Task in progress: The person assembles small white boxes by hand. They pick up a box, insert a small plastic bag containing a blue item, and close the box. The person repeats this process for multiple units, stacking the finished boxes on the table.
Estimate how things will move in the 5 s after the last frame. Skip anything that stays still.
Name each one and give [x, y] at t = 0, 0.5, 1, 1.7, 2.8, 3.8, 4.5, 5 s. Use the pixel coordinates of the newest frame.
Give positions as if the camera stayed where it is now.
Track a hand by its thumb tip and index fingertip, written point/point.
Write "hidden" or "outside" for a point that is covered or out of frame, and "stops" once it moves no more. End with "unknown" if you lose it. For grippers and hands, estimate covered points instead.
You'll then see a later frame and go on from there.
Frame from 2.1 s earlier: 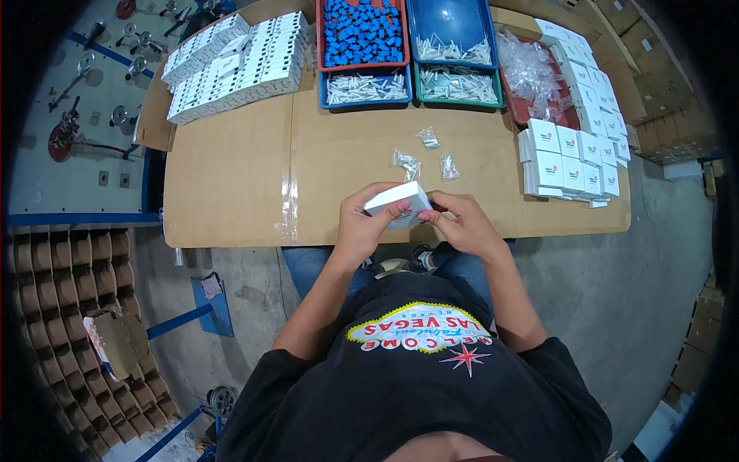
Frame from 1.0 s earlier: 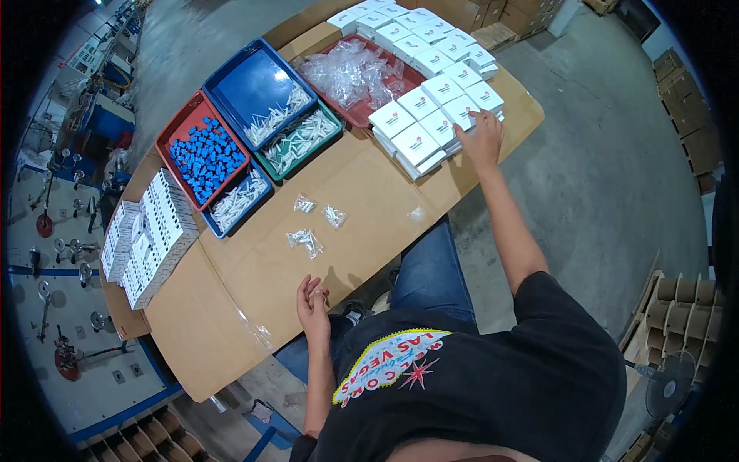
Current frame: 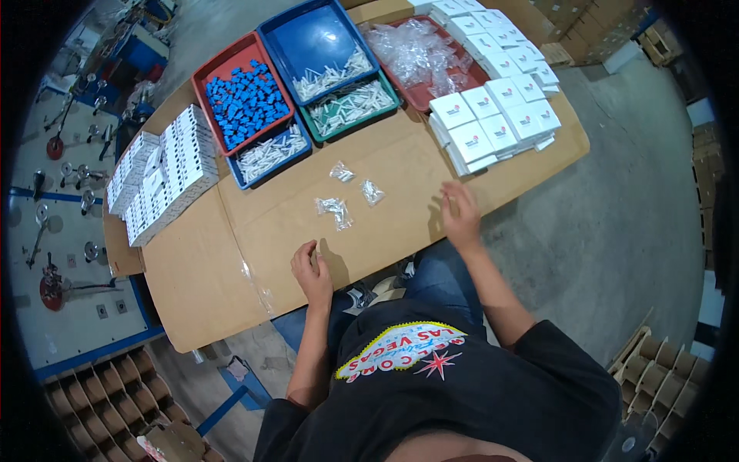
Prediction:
left hand: [318, 257]/[313, 244] [324, 256]/[315, 245] [327, 251]/[317, 242] [369, 283]/[372, 277] [321, 238]/[307, 227] [320, 230]/[303, 223] [323, 234]/[302, 223] [328, 236]/[307, 224]
right hand: [448, 198]/[447, 193] [451, 210]/[449, 203] [418, 239]/[413, 228] [489, 245]/[489, 238] [448, 276]/[448, 279] [490, 278]/[492, 285] [200, 172]/[203, 163] [161, 162]/[162, 141]

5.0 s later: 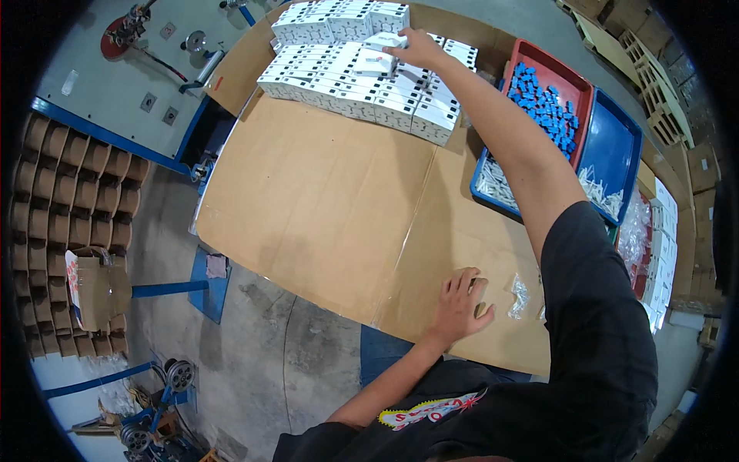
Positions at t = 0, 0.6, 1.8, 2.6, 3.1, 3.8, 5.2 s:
white plastic box base: [385, 43] [410, 72] [495, 356] [494, 349] [497, 349] [496, 342] [454, 332]
white square lid with logo: [385, 39] [410, 66] [505, 364] [547, 332] [555, 353] stops
small clear bag of screws and plugs: hidden hidden hidden [498, 355] [505, 355] hidden [461, 338]
left hand: [491, 307]/[486, 282] [490, 304]/[482, 277] [488, 325]/[508, 324] [493, 338]/[503, 310] [494, 347]/[508, 321] [492, 342]/[503, 322] [453, 321]/[456, 298]
right hand: [385, 51]/[401, 35] [416, 84]/[423, 56] [480, 365]/[501, 328] [570, 318]/[557, 314] [504, 334]/[507, 322] [498, 327]/[498, 313] [517, 249]/[515, 234]

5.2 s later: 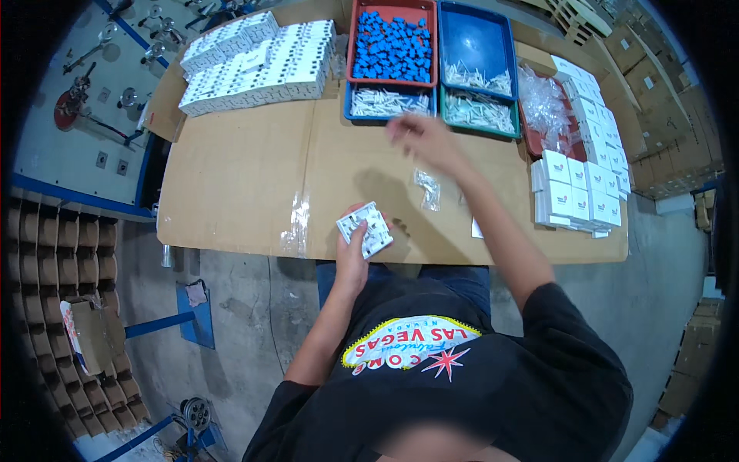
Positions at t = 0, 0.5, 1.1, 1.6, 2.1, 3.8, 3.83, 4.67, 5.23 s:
white plastic box base: [365, 230] [390, 224] [382, 225] [398, 227] [395, 232] [409, 240] [414, 241] [578, 175] [581, 174]
white square lid with logo: [477, 228] [477, 228] [489, 223] [468, 211] [411, 232] [413, 234] [418, 236] [579, 171] [581, 171]
small clear bag of screws and plugs: [366, 226] [400, 223] [437, 207] stops
left hand: [363, 221]/[363, 204] [370, 210]/[382, 199] [355, 208]/[381, 201] [368, 207]/[402, 202] [380, 211]/[407, 213] [388, 230]/[400, 230] [391, 230]/[404, 231] [406, 236]/[412, 229] [322, 186]/[316, 174]
right hand: [390, 136]/[389, 128] [408, 226]/[410, 222] [486, 226]/[506, 214] [489, 193]/[452, 184] [401, 264]/[403, 209] [413, 270]/[415, 228] [419, 267]/[421, 227] [568, 179]/[585, 176] [505, 156]/[507, 151]

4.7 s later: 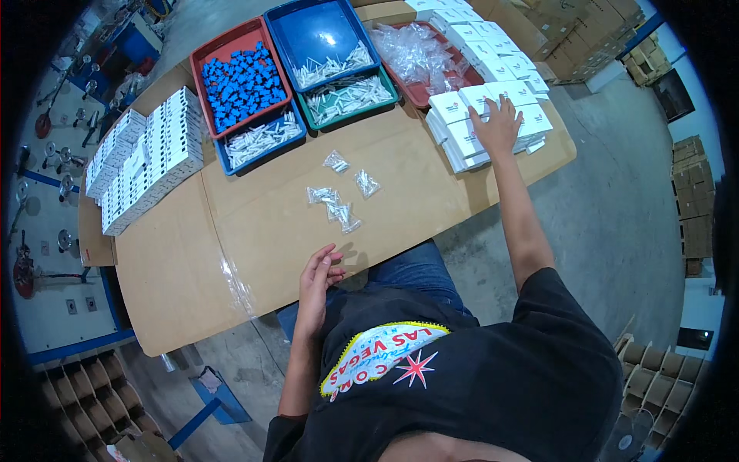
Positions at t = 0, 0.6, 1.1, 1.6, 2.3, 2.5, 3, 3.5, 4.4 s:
white plastic box base: [137, 161] [137, 161] [137, 161] [145, 159] [236, 214] [278, 235] [297, 262] [307, 264] [323, 255]
white square lid with logo: [136, 158] [136, 158] [136, 158] [141, 159] [242, 210] [284, 232] [304, 256] [313, 259] [400, 187]
left hand: [326, 257]/[333, 246] [240, 247]/[230, 239] [224, 249]/[211, 243] [228, 252]/[213, 245] [222, 251]/[210, 244] [226, 241]/[213, 237] [279, 236]/[307, 231] [288, 245]/[307, 224] [334, 260]/[321, 228]
right hand: [472, 111]/[489, 99] [388, 128]/[388, 121] [178, 159]/[173, 148] [151, 167]/[142, 149] [258, 229]/[233, 190] [289, 249]/[275, 212] [302, 277]/[287, 233] [312, 281]/[296, 245] [329, 241]/[334, 232]

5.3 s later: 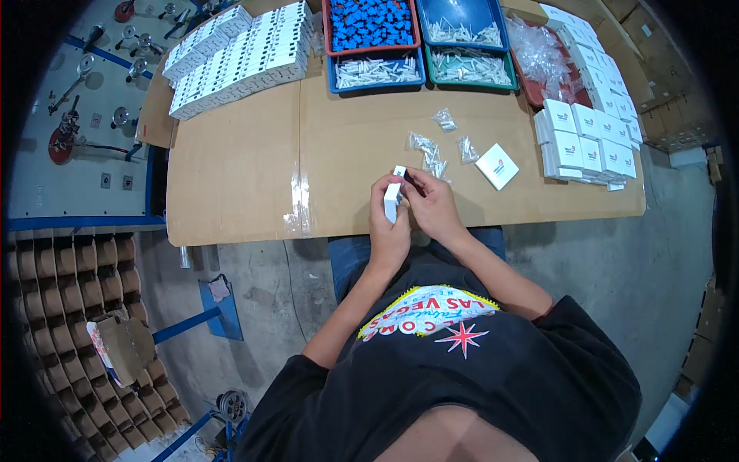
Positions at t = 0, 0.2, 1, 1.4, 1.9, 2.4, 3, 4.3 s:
white plastic box base: [394, 194] [324, 199] [360, 201] [373, 198] [377, 200] [392, 205] [395, 204] [418, 216]
white square lid with logo: [497, 166] [497, 166] [497, 166] [497, 166] [492, 169] [405, 207] [405, 203] [425, 217]
small blue plastic part: [405, 176] [441, 183] hidden hidden hidden hidden hidden hidden
small clear bag of screws and plugs: [342, 197] [324, 196] [363, 194] [406, 184] [438, 171] stops
left hand: [392, 203]/[385, 177] [337, 202]/[315, 182] [360, 193]/[353, 178] [362, 186]/[368, 174] [347, 185]/[377, 171] [374, 185]/[405, 179] [382, 191]/[402, 186] [429, 230]/[425, 218]
right hand: [404, 182]/[399, 175] [432, 190]/[428, 185] [374, 176]/[374, 171] [416, 187]/[416, 183] [483, 179]/[493, 153] [408, 233]/[400, 193] [408, 232]/[396, 194] [418, 168]/[417, 189]

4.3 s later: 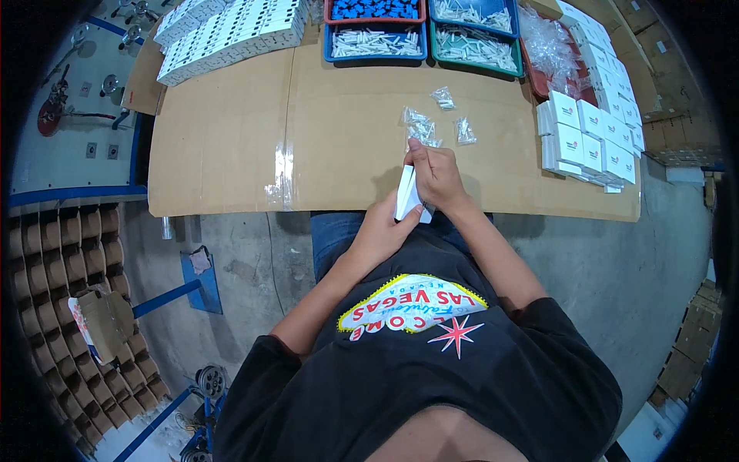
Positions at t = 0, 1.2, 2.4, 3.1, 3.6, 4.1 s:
white plastic box base: [408, 194] [374, 173] [390, 179] [396, 184] [589, 155] [591, 153]
white square lid with logo: [415, 196] [389, 170] [401, 179] [398, 180] [591, 152] [592, 151]
left hand: [418, 210]/[415, 197] [356, 166]/[384, 161] [398, 193]/[398, 178] [381, 179]/[392, 173] [394, 181]/[399, 171] [381, 176]/[385, 165]
right hand: [412, 143]/[408, 166] [389, 200]/[383, 155] [401, 145]/[396, 138] [408, 210]/[407, 169] [576, 155]/[595, 156] [585, 153]/[601, 152]

